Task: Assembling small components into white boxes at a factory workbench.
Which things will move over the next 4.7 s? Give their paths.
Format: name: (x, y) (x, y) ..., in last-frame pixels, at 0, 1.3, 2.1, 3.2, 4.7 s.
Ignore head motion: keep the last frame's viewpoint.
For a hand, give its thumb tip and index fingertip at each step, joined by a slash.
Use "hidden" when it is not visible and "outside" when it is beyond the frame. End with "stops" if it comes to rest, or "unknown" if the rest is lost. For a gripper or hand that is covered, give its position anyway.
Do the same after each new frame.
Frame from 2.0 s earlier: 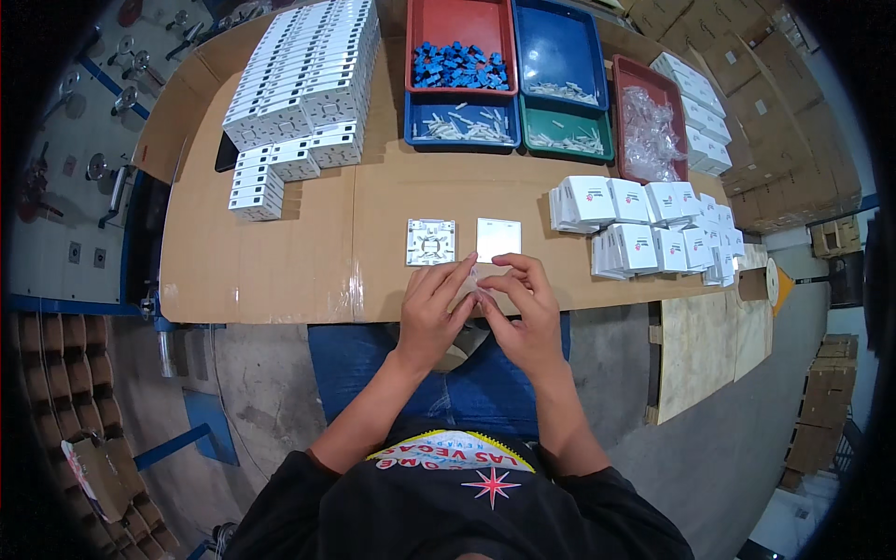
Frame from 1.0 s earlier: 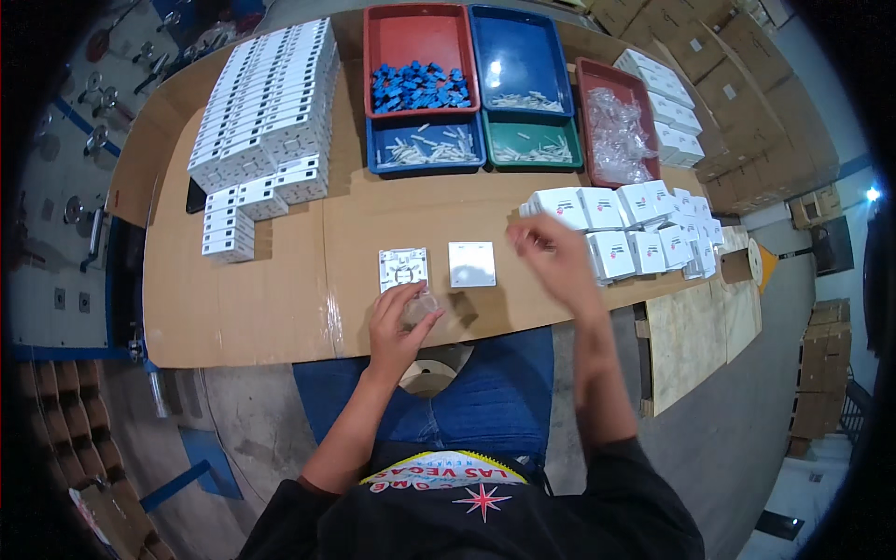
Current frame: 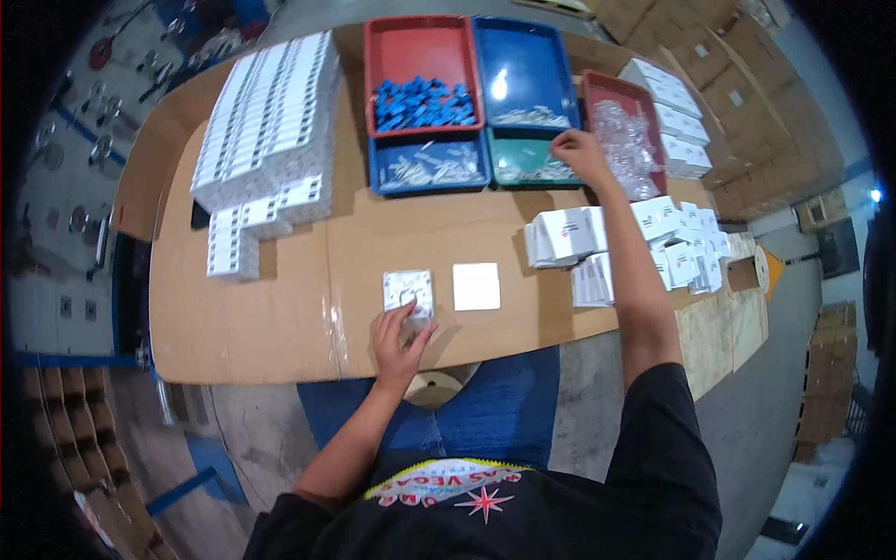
small white wall plug: hidden hidden (465, 156) (499, 185) hidden
right hand: (549, 150)/(551, 147) (465, 257)/(467, 252) (473, 157)/(472, 156) (490, 191)/(489, 181) (524, 191)/(525, 187)

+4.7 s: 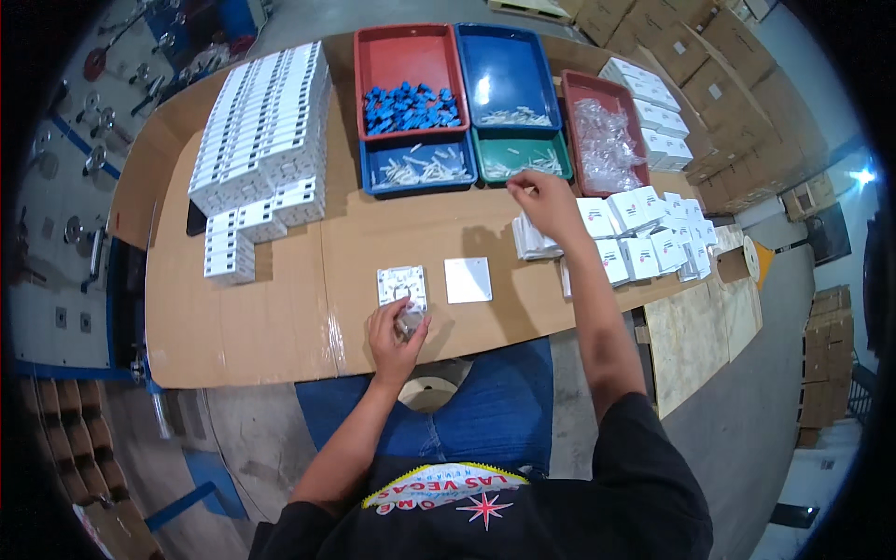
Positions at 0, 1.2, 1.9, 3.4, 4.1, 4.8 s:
small white wall plug: hidden (505, 101) (456, 273) hidden hidden hidden
right hand: (511, 188)/(512, 185) (507, 105)/(507, 99) (451, 274)/(452, 267) (458, 241)/(460, 243) (463, 166)/(459, 168) (461, 155)/(463, 147)

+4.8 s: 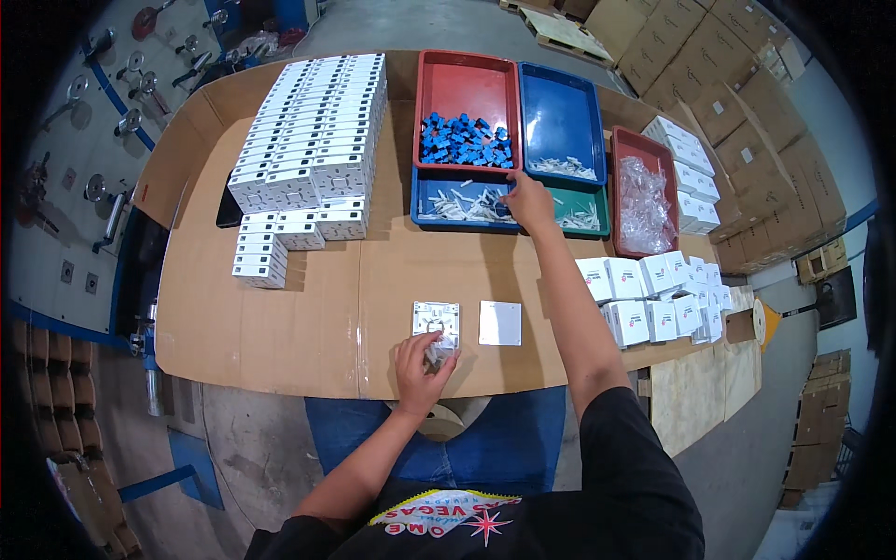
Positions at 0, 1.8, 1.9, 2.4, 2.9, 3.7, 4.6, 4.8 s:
small clear plastic bag: (438, 353) (437, 350) (436, 350) (437, 349) (431, 349) (444, 349) (456, 361) (453, 351)
small white wall plug: hidden hidden hidden (575, 208) (596, 199) (455, 338) hidden hidden
right hand: (504, 195)/(508, 187) (581, 213)/(578, 207) (585, 209)/(580, 205) (578, 204)/(576, 201) (602, 194)/(604, 189) (460, 344)/(462, 336) (466, 359)/(464, 353) (475, 342)/(475, 333)

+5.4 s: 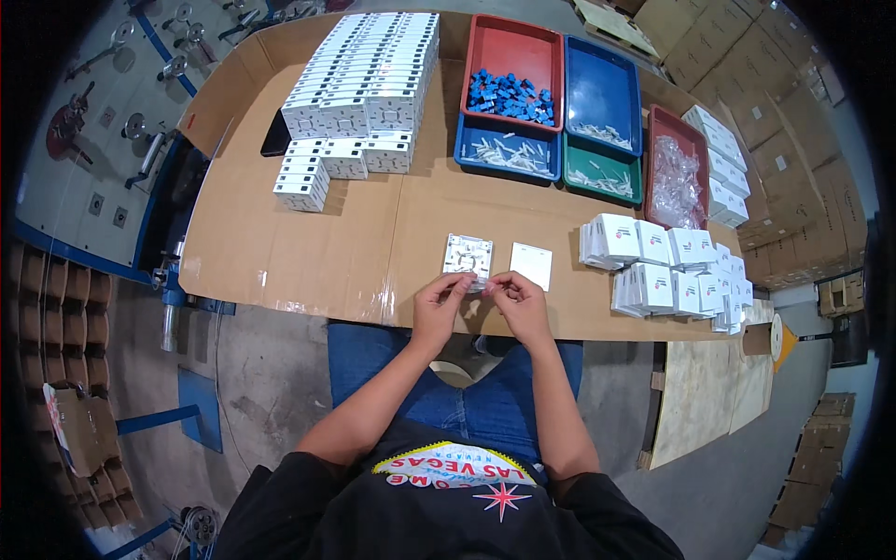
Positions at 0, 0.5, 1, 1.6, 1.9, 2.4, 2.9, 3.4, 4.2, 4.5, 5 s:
right hand: (488, 287)/(486, 285) (480, 283)/(480, 283) stops

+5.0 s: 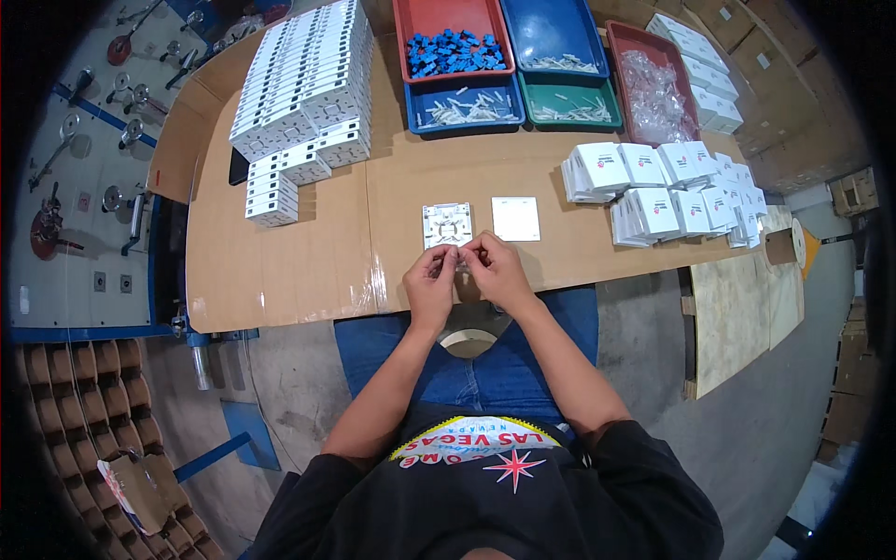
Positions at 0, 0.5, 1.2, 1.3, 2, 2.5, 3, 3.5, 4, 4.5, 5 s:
small clear plastic bag: (459, 263) (458, 268) (446, 245) (446, 236) (445, 225) stops
left hand: (453, 251)/(454, 247) (453, 252)/(454, 250) (445, 254)/(443, 239) (440, 241)/(438, 228) (432, 232)/(431, 222) (435, 236)/(436, 227) (436, 236)/(436, 233) (444, 250)/(440, 237) (441, 255)/(438, 239) (440, 254)/(436, 234) (444, 255)/(422, 207)
right hand: (462, 251)/(468, 252) (464, 255)/(461, 254) (465, 250)/(460, 242) (464, 237)/(458, 228) (456, 227)/(456, 223) (463, 232)/(459, 228) (463, 238)/(463, 232) (463, 242)/(465, 231) (464, 243)/(464, 231) (466, 243)/(465, 230) (485, 232)/(484, 219)

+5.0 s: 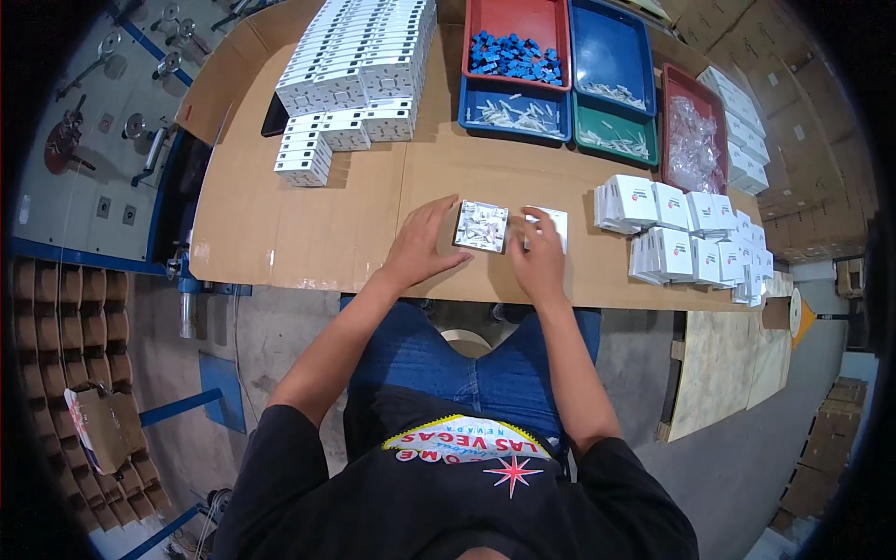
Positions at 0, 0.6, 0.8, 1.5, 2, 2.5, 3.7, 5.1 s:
white square box base: (480, 227) (476, 226) (467, 229) (472, 232) (476, 238) (477, 240) (477, 251) (470, 251)
white square lid with logo: (553, 227) (551, 231) (559, 230) (549, 234) (543, 234) (496, 235) (476, 248) (477, 251)
left hand: (467, 252)/(457, 201) (475, 255)/(452, 200) (476, 255)/(445, 203) (434, 214)/(466, 207) (438, 211)/(484, 208) (439, 215)/(484, 209) (444, 217)/(492, 218) (447, 218)/(496, 217)
right hand: (511, 238)/(513, 225) (551, 232)/(561, 229) (561, 233)/(558, 220) (579, 218)/(545, 201) (576, 218)/(537, 200) (486, 238)/(504, 204) (477, 285)/(484, 218) (483, 282)/(486, 225)

